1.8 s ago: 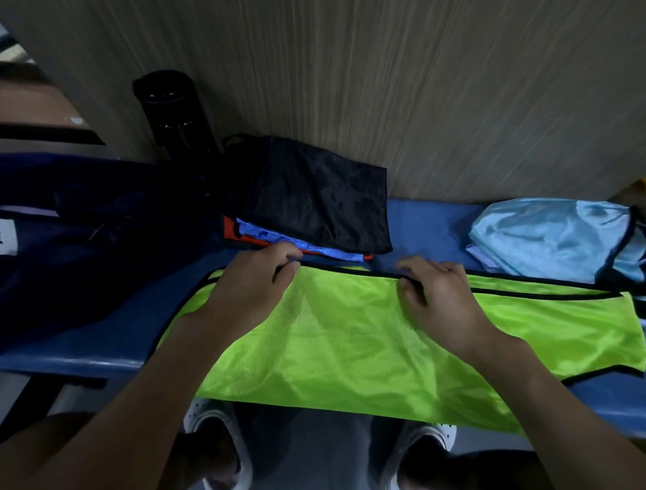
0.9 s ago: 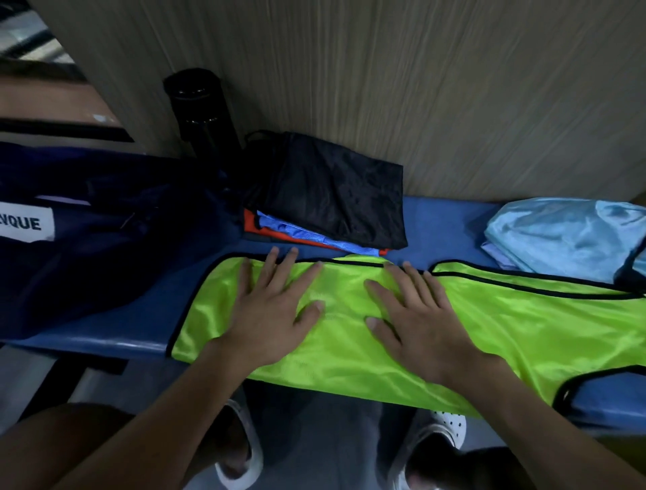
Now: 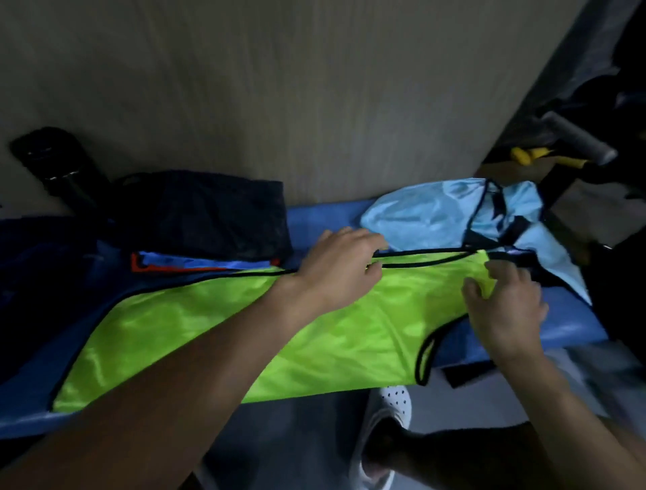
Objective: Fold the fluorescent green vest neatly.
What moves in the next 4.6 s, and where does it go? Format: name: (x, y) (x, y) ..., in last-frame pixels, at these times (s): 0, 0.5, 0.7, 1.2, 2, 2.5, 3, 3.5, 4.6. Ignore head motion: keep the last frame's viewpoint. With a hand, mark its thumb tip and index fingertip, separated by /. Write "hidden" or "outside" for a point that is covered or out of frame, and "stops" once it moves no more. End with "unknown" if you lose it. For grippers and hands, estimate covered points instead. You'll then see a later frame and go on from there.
fluorescent green vest: (318, 338) (366, 333) (375, 328) (331, 330) (265, 354) (281, 360) (305, 346) (288, 327) (258, 351)
left hand: (380, 262)/(384, 248) (473, 274)/(489, 243) (479, 268)/(482, 262) (423, 246)/(437, 245) (324, 293)/(334, 275) (331, 311)/(343, 275) (364, 287)/(370, 255) (322, 312)/(329, 276) (139, 387)/(125, 392)
right hand: (467, 285)/(486, 274) (477, 292)/(489, 295) (484, 291)/(500, 299) (434, 282)/(444, 284) (350, 290)/(353, 289) (366, 293)/(389, 288) (408, 268)/(420, 246) (356, 302)/(361, 276) (179, 323)/(167, 317)

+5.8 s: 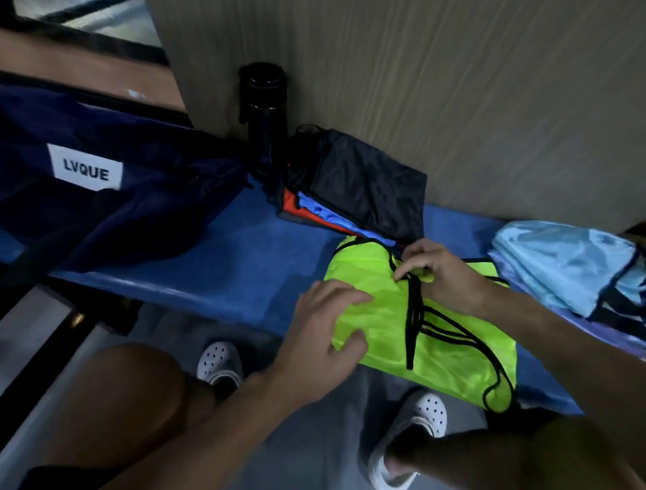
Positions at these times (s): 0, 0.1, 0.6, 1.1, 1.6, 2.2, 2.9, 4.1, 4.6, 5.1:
fluorescent green vest: (409, 328) (409, 325) (412, 330) (418, 317) (420, 318) (427, 305) (423, 294) (455, 299) (449, 302) (445, 308)
left hand: (361, 329)/(370, 301) (361, 307)/(360, 283) (373, 330)/(369, 280) (377, 321)/(382, 277) (414, 328)/(414, 280) (485, 263)/(505, 238) (495, 257)/(501, 254) (398, 290)/(421, 276) (416, 315)/(426, 295) (420, 269)/(418, 261)
right hand: (402, 292)/(389, 279) (409, 297)/(393, 282) (398, 304)/(395, 280) (462, 283)/(472, 260) (480, 314)/(513, 303) (504, 294)/(533, 297) (508, 291)/(519, 309) (437, 347)/(457, 340) (463, 321)/(483, 289) (472, 327)/(478, 287)

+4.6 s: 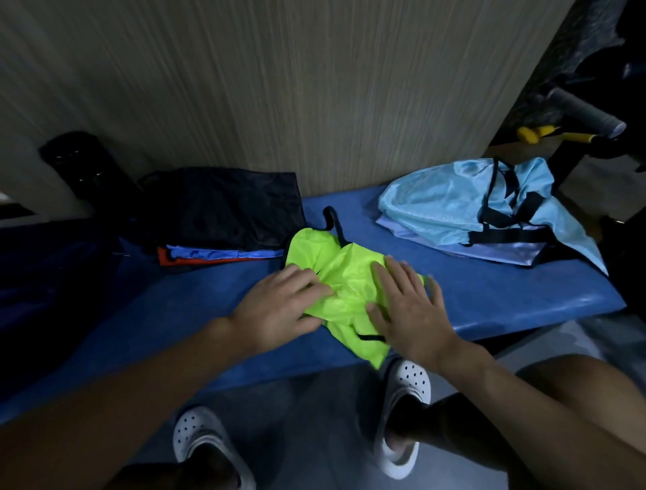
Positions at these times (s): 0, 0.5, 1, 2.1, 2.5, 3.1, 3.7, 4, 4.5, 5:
fluorescent green vest: (348, 288) (349, 294) (346, 297) (348, 299) (343, 300) (344, 298) (345, 292) (344, 295) (342, 296) (348, 307)
left hand: (321, 315)/(327, 290) (315, 267)/(312, 261) (346, 253)/(334, 260) (354, 228)/(350, 231) (345, 234)/(322, 242) (330, 217)/(316, 232) (328, 219)/(317, 233) (322, 211)/(317, 218) (324, 301)/(331, 266) (325, 313)/(328, 282)
right hand: (365, 301)/(376, 261) (370, 305)/(372, 261) (365, 311)/(373, 284) (397, 258)/(396, 267) (393, 264)/(397, 262) (395, 267)/(396, 260) (394, 270)/(398, 268) (391, 280)/(399, 273) (352, 322)/(364, 287) (369, 295)/(381, 282)

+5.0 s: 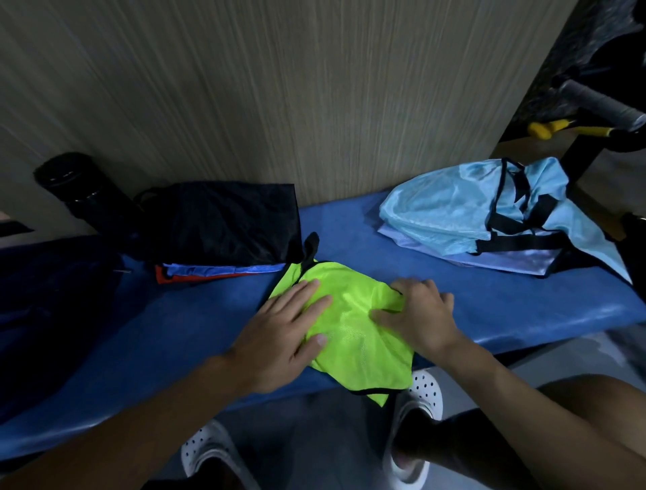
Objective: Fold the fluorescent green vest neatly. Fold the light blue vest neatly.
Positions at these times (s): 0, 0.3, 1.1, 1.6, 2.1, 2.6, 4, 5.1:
fluorescent green vest: (348, 323) (351, 323) (331, 279) (192, 212) (197, 222) (204, 223) (211, 233) (211, 233)
light blue vest: (490, 207) (490, 207) (490, 207) (490, 207) (490, 207) (490, 207) (471, 214) (332, 257)
left hand: (324, 330)/(328, 297) (352, 295)/(361, 242) (301, 256)/(302, 226) (164, 180)/(162, 158) (191, 223)/(197, 194) (204, 251)/(202, 201) (435, 160)/(448, 160) (279, 13)/(227, 103)
right hand: (370, 310)/(383, 296) (384, 301)/(387, 290) (371, 252)/(383, 227) (232, 182)/(234, 162) (200, 223)/(204, 195) (222, 242)/(222, 206) (523, 170)/(516, 172) (298, 179)/(314, 158)

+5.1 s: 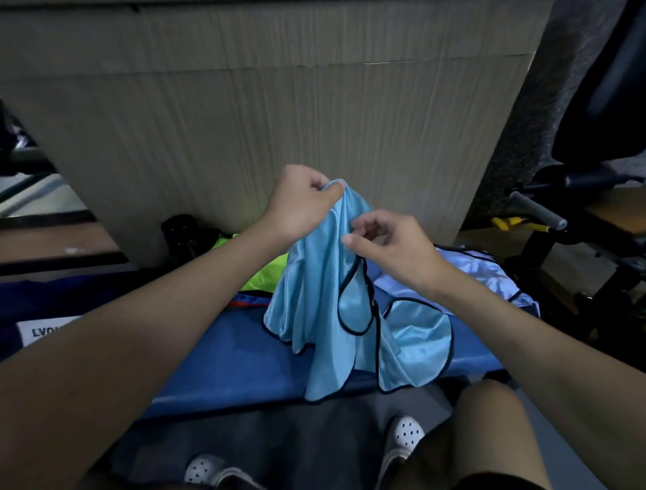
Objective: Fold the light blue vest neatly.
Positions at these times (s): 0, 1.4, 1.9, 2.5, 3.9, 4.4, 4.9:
light blue vest: (338, 303) (354, 317) (362, 312) (327, 343) (325, 342) (292, 349) (299, 341)
left hand: (340, 183)/(317, 209) (324, 200)/(324, 204) (312, 304)/(303, 303) (318, 204)/(315, 214) (306, 216)/(301, 225) (288, 195)/(281, 213) (249, 188)/(255, 188)
right hand: (341, 239)/(348, 232) (341, 227)/(344, 210) (372, 196)/(374, 205) (325, 252)/(335, 255) (340, 257)/(327, 244) (295, 286)/(307, 287) (304, 302)/(328, 313)

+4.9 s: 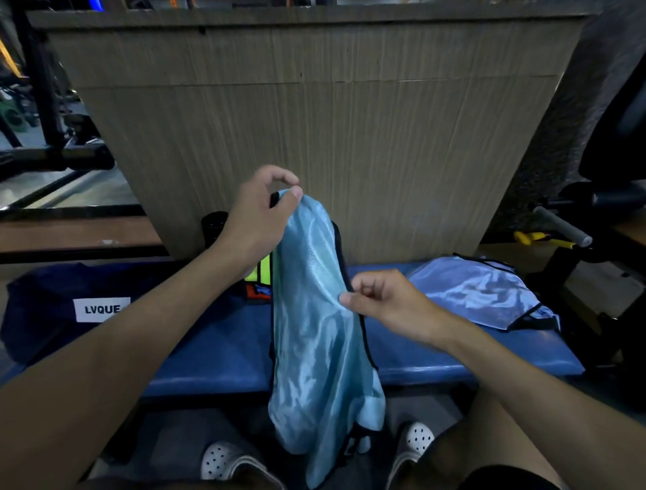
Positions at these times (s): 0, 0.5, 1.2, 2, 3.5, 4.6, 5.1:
light blue vest: (318, 338) (344, 345) (336, 359) (321, 347) (339, 367) (353, 347) (363, 347)
left hand: (296, 188)/(302, 189) (324, 230)/(326, 236) (335, 276)/(324, 286) (319, 269)/(309, 276) (298, 228)/(313, 220) (308, 237)/(312, 230) (342, 255)/(324, 256)
right hand: (338, 292)/(358, 303) (350, 266)/(355, 279) (340, 277)/(361, 293) (365, 280)/(375, 295) (381, 262)/(364, 271) (356, 229)/(357, 237) (360, 224)/(358, 232)

